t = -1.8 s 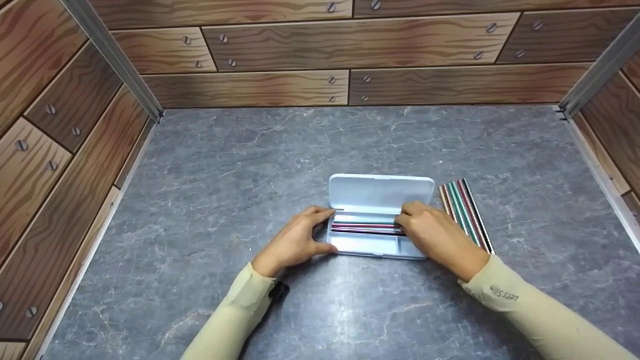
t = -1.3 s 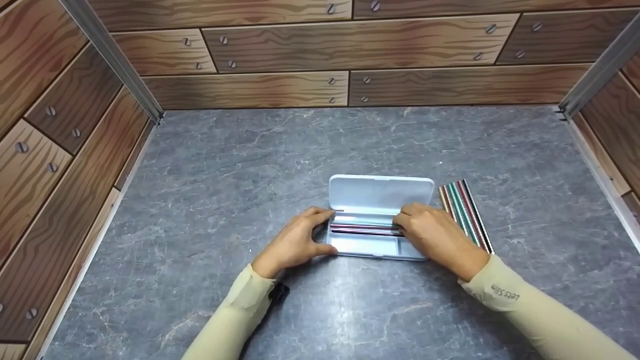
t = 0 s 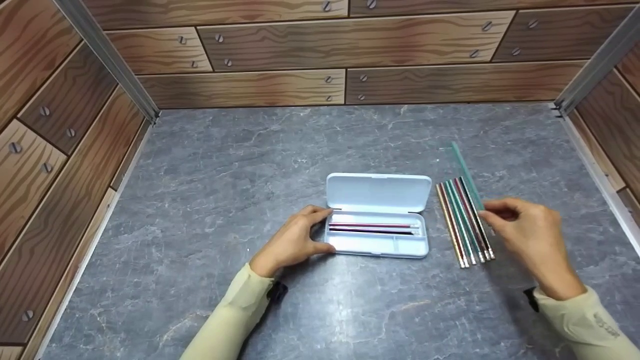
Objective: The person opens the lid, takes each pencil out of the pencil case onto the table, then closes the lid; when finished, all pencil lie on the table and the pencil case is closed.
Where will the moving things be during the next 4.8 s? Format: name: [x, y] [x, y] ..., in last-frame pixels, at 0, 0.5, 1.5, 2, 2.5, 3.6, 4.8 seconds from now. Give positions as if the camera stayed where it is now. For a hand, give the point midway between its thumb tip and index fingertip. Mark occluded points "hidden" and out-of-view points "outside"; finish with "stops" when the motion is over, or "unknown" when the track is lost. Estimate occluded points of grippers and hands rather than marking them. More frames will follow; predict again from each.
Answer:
teal pencil: [469, 182] [487, 211] [484, 214] [483, 215] [479, 208] stops
red pencil: [373, 225] [373, 225] [373, 225] [373, 225] [373, 225] [370, 221] [475, 190]
right hand: [484, 214] [497, 232] [491, 235] [491, 233] [464, 215] [402, 229] [495, 219]

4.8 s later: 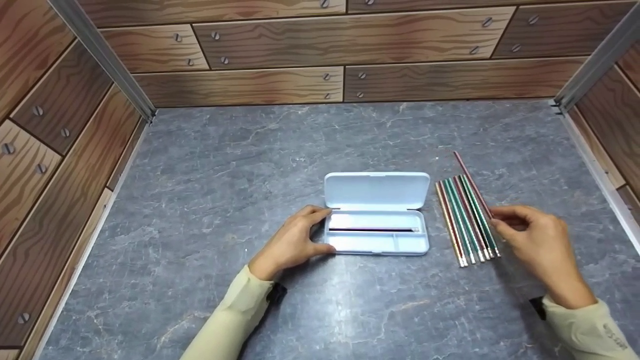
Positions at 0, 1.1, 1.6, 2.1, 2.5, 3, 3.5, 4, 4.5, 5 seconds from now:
red pencil: [475, 190] [485, 215] stops
black pencil: [373, 229] [373, 229] [373, 229] [373, 229] [373, 229] [373, 230] [372, 228] [373, 228] [372, 227] [377, 216]
right hand: [495, 218] [499, 232] [497, 233] [474, 208] [408, 225] [402, 232] [401, 232] [399, 231] [401, 233] [412, 229]

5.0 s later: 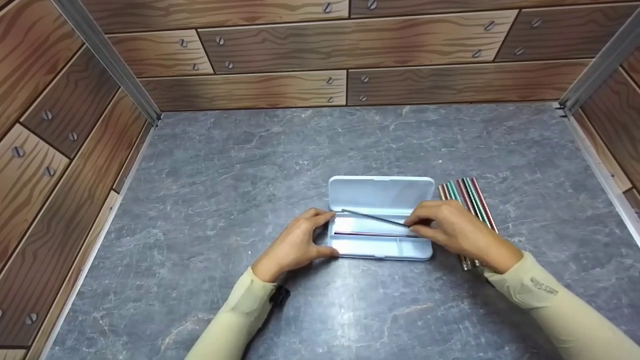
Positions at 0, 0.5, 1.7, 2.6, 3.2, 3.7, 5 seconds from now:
black pencil: [380, 219] [442, 173] [494, 215] stops
dark striped pencil: [377, 235] [377, 235] [377, 235] [377, 235] [376, 235] [377, 234] [473, 179]
right hand: [415, 232] [471, 204] [504, 232] [426, 231] [405, 240] [406, 240] [498, 209]

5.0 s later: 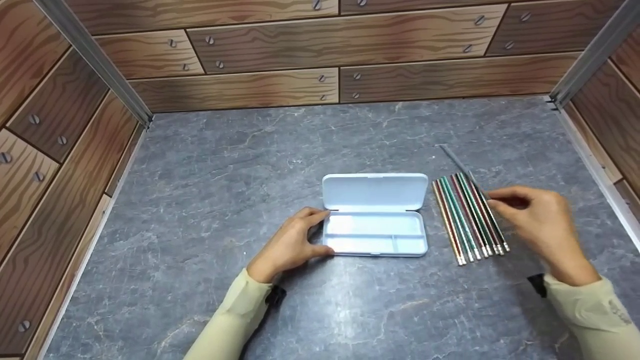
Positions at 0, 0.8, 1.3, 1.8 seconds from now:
dark striped pencil: [466, 174] [494, 207] [493, 208] hidden
right hand: [491, 203] [504, 222] [496, 210] [430, 175]

